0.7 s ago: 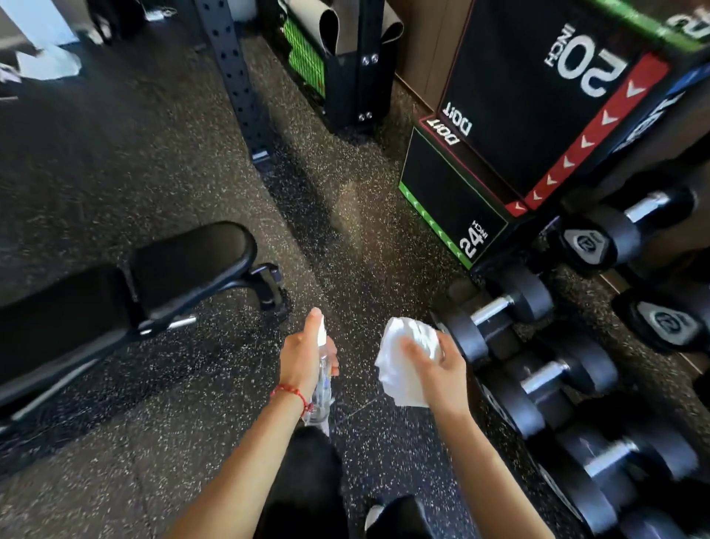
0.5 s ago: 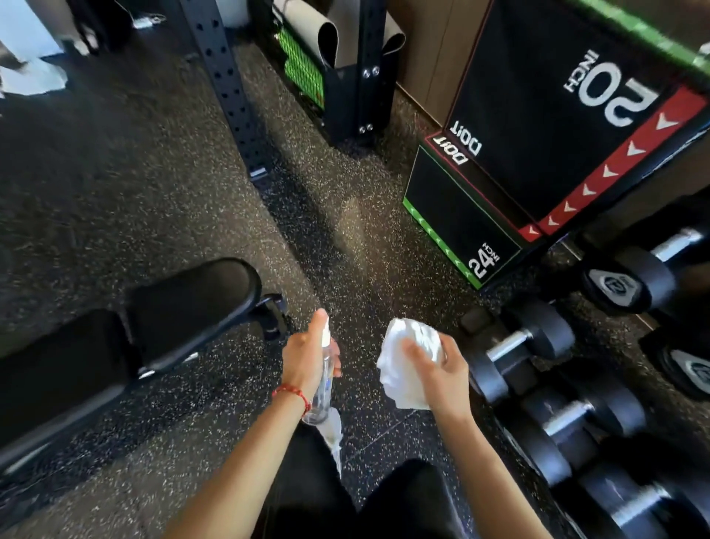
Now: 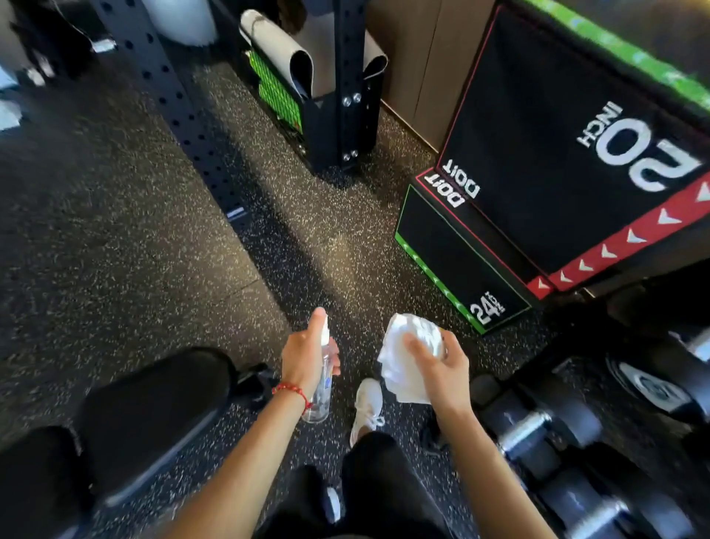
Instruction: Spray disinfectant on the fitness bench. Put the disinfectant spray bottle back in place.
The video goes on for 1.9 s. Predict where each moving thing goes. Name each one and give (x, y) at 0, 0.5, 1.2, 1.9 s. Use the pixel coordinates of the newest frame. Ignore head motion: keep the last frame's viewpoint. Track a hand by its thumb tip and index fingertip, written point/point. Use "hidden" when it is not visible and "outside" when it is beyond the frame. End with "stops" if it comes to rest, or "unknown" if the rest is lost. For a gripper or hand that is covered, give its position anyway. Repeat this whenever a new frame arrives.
small clear spray bottle: (322, 374) (375, 211) (465, 39) outside
white wiping cloth: (408, 357) (443, 208) (519, 76) (604, 15)
left hand: (319, 308)/(337, 352) (375, 161)/(386, 196) outside/(475, 45) outside
right hand: (408, 334)/(417, 338) (446, 189)/(452, 192) (531, 61)/(539, 63) outside/(630, 3)

